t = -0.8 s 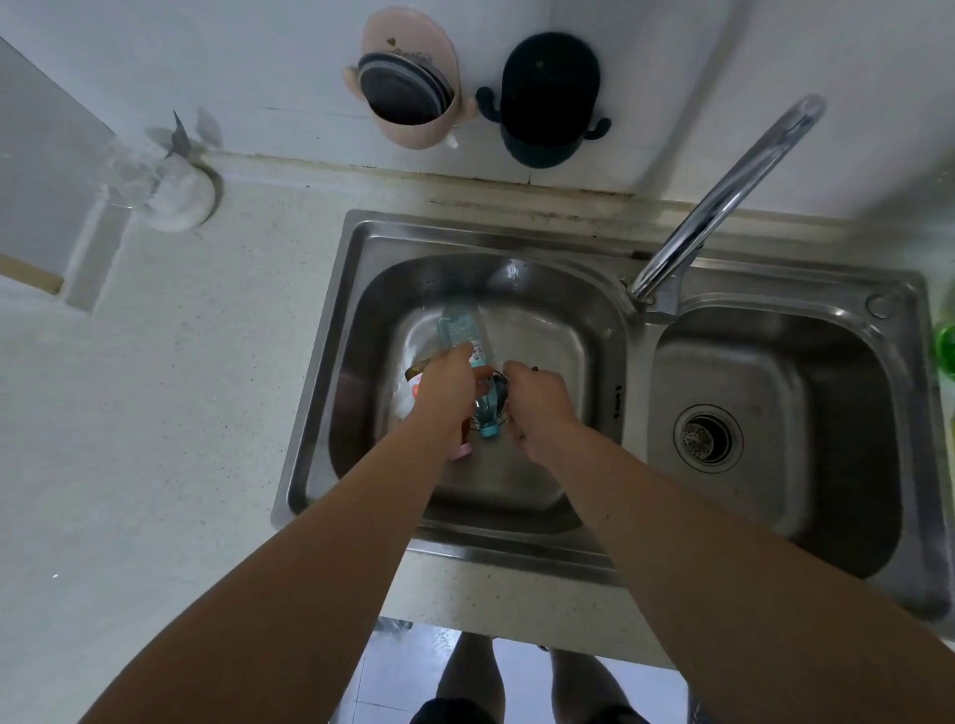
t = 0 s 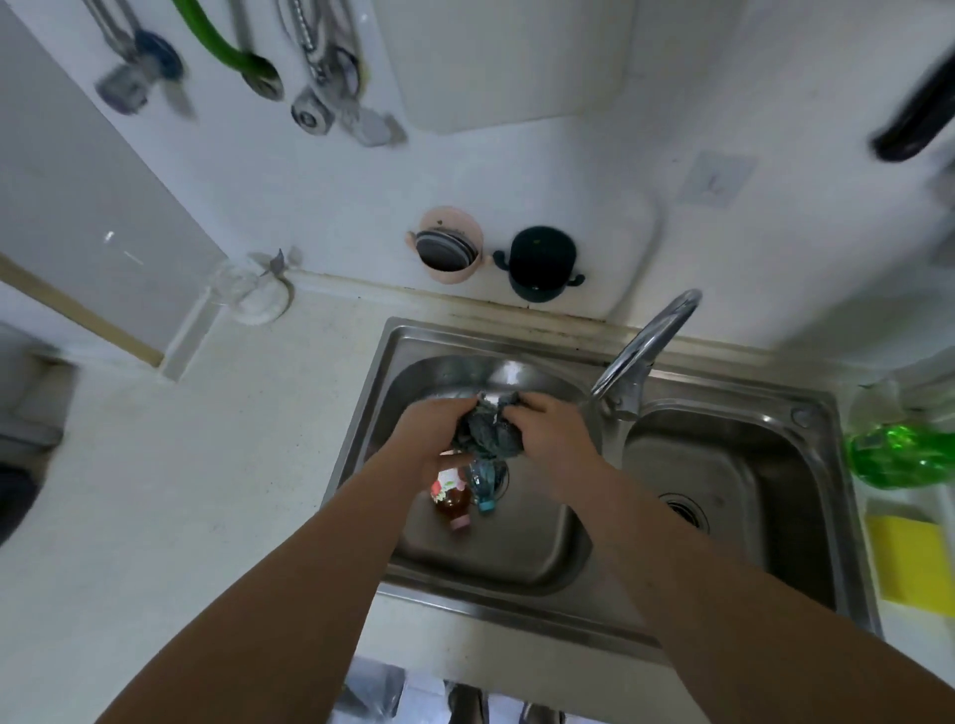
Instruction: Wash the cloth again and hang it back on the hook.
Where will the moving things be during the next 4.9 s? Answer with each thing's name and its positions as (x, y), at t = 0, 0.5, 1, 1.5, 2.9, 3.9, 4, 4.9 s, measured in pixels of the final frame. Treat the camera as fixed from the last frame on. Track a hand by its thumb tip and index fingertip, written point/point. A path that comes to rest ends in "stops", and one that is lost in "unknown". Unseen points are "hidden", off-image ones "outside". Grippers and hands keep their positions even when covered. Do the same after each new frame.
blue-gray knitted cloth: (489, 428) (461, 388) (481, 362) (483, 354) (585, 234) outside outside outside
left hand: (477, 402)/(477, 410) (457, 341)/(457, 353) (462, 291)/(466, 311) (479, 259)/(468, 308) outside outside outside outside
right hand: (497, 405)/(496, 405) (479, 371)/(493, 333) (507, 295)/(488, 299) (533, 251)/(524, 231) outside outside outside outside

